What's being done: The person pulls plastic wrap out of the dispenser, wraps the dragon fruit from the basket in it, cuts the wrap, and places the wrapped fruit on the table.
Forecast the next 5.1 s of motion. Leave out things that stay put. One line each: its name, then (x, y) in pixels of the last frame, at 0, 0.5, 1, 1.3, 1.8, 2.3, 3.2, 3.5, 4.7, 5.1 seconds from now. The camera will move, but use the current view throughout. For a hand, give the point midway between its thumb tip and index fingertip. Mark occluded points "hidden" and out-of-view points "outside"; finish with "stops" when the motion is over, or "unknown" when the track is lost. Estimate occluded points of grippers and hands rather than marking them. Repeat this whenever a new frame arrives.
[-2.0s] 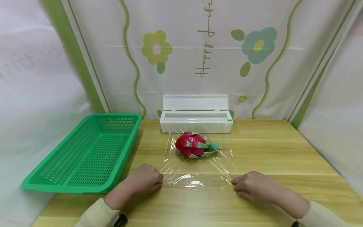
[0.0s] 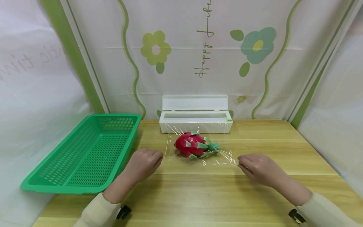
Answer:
clear plastic wrap sheet: (199, 153) (198, 148) (199, 146) (199, 145) (199, 144) (199, 144) (200, 144) (200, 144) (198, 142) (198, 140)
left hand: (158, 159) (159, 150) (160, 145) (161, 142) (162, 139) (167, 137) (188, 159) (187, 157) (186, 156) (187, 151)
right hand: (240, 166) (240, 156) (239, 150) (238, 148) (235, 144) (234, 143) (230, 138) (229, 138) (207, 147) (205, 148)

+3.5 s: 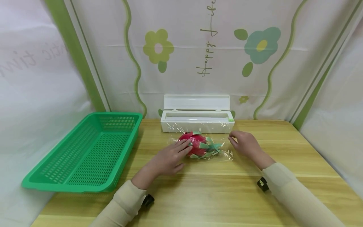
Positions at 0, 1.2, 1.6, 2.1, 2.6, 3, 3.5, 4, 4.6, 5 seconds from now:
red dragon fruit: (196, 145) (196, 145) (197, 143) (198, 140) (196, 138) (195, 138) (195, 137) (196, 139) stops
clear plastic wrap sheet: (201, 144) (200, 142) (199, 140) stops
left hand: (188, 158) (188, 156) (189, 151) (191, 144) (191, 140) (191, 137) (190, 135) (190, 137) stops
right hand: (231, 138) (208, 148) (206, 148) (205, 146) (202, 143) (202, 141) (203, 141) (205, 143) stops

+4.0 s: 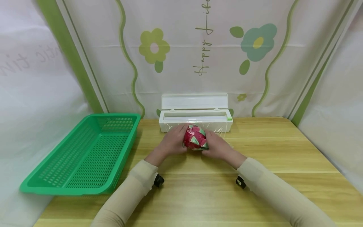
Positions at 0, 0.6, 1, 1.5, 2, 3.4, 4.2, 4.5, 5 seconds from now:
left hand: (188, 137) (186, 138) (187, 139) (186, 140) (186, 141) (191, 147) (190, 144) (190, 143) (189, 140)
right hand: (203, 143) (203, 143) (203, 145) (202, 147) (203, 149) (202, 150) (201, 144) (201, 142) (198, 144)

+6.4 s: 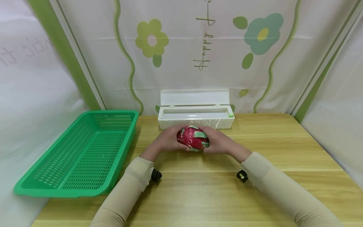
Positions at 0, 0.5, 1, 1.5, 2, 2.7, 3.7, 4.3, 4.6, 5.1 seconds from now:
red dragon fruit: (193, 138) (193, 139) (195, 140) (197, 140) (198, 139) (198, 140) (205, 143) stops
clear plastic wrap sheet: (195, 136) (194, 137) (196, 137) (197, 137) (198, 137) (198, 137) (218, 143) stops
left hand: (189, 137) (190, 138) (191, 139) (193, 137) (193, 137) (193, 138) (191, 133) (204, 122) (214, 119) (227, 117)
right hand: (200, 140) (200, 140) (203, 141) (204, 141) (204, 141) (205, 141) (212, 137) (228, 120) (232, 117) (232, 116)

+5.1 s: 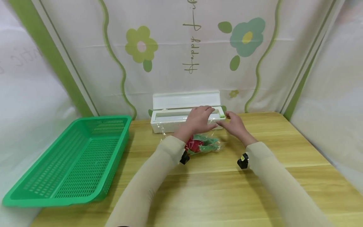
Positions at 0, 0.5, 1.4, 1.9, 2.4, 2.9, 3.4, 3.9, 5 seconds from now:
left hand: (216, 117) (221, 119) (224, 117) (223, 117) (220, 117) (219, 117) (218, 118) (215, 117) (208, 116)

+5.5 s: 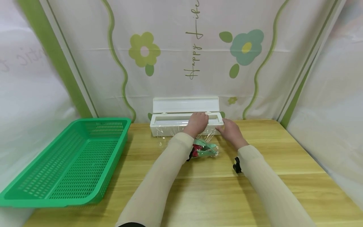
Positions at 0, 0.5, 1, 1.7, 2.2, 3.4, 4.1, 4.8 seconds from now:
small green slide cutter: hidden hidden hidden (189, 123) (186, 123) hidden (170, 123) (162, 123)
left hand: (205, 121) (203, 121) (192, 122) (186, 122) (182, 122) (171, 123) (167, 123) (159, 124)

